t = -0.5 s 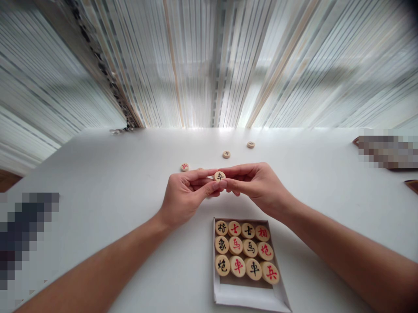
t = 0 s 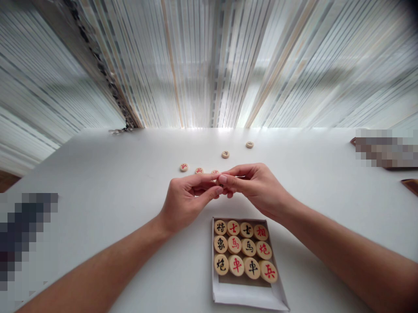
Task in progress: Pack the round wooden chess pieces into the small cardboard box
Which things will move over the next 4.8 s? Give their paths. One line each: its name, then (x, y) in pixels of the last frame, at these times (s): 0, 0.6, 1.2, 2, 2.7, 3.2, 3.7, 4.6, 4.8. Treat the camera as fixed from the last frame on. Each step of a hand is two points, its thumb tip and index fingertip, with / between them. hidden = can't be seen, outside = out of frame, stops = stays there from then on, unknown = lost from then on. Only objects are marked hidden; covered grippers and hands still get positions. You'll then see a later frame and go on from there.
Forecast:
left hand: (226, 190)/(226, 176) (224, 184)/(223, 174) (228, 190)/(222, 181) (223, 185)/(217, 175) (223, 183)/(218, 169) (221, 181)/(219, 174) (225, 191)/(227, 177) (228, 194)/(227, 178) (227, 191)/(226, 179)
right hand: (217, 182)/(217, 183) (215, 193)/(217, 180) (216, 187)/(218, 187) (218, 186)/(217, 173) (217, 184)/(210, 168) (218, 181)/(213, 185) (215, 193)/(217, 191) (217, 191)/(224, 195) (218, 190)/(219, 193)

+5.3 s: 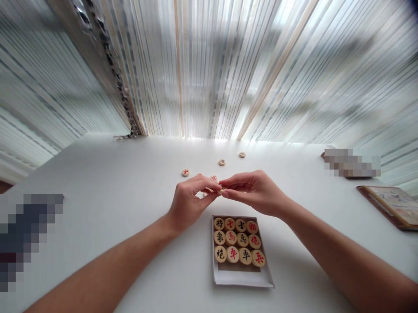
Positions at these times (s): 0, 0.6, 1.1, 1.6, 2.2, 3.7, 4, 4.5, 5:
round wooden chess piece with black 卒 character: (221, 191) (239, 208) (236, 268) (224, 272) (223, 272) (224, 267) stops
left hand: (223, 191)/(223, 191) (224, 200)/(233, 199) (214, 193)/(226, 192) (214, 193)/(225, 192) (215, 192)/(226, 192) (204, 183)/(210, 181) (202, 189)/(208, 190) (207, 192)/(212, 191) (213, 194)/(214, 189)
right hand: (222, 199)/(216, 189) (237, 219)/(237, 211) (238, 275)/(235, 270) (234, 282)/(228, 273) (235, 291)/(225, 278) (222, 189)/(218, 189) (213, 200)/(215, 197) (214, 197)/(211, 195) (214, 195)/(213, 194)

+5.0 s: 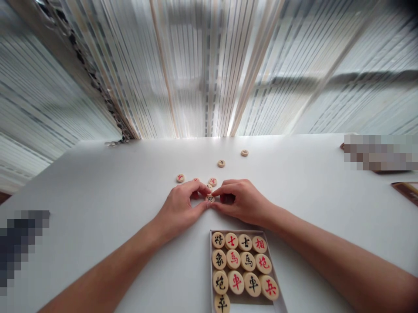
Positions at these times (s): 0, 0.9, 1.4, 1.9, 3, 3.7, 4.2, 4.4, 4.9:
round wooden chess piece with black 卒 character: (210, 198) (211, 194) (211, 192) (212, 195) (212, 189) (213, 189) (214, 196) (215, 194) (215, 191)
left hand: (210, 201)/(211, 196) (213, 191)/(213, 192) (217, 194)/(214, 193) (219, 196)/(215, 193) (215, 191)/(214, 183) (220, 196)/(217, 183) (224, 206)/(221, 194) (220, 201)/(218, 191) (219, 197)/(218, 185)
right hand: (212, 202)/(210, 200) (211, 200)/(212, 189) (210, 202)/(211, 190) (210, 202)/(212, 191) (214, 193)/(210, 184) (212, 200)/(212, 187) (210, 202)/(216, 196) (213, 195)/(214, 194) (212, 202)/(213, 189)

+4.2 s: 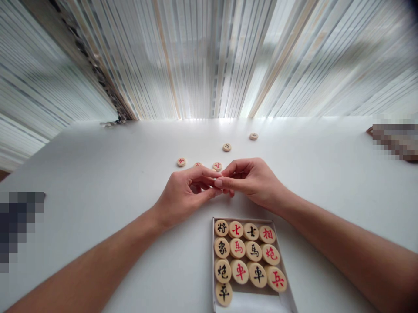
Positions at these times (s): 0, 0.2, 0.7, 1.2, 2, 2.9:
left hand: (228, 194)/(225, 181) (224, 189)/(223, 178) (223, 184)/(223, 171) (226, 188)/(226, 174) (229, 197)/(226, 179) (222, 178)/(219, 172)
right hand: (213, 190)/(220, 183) (217, 181)/(217, 181) (216, 189)/(216, 176) (213, 195)/(222, 184) (214, 188)/(220, 190) (216, 185)/(210, 176)

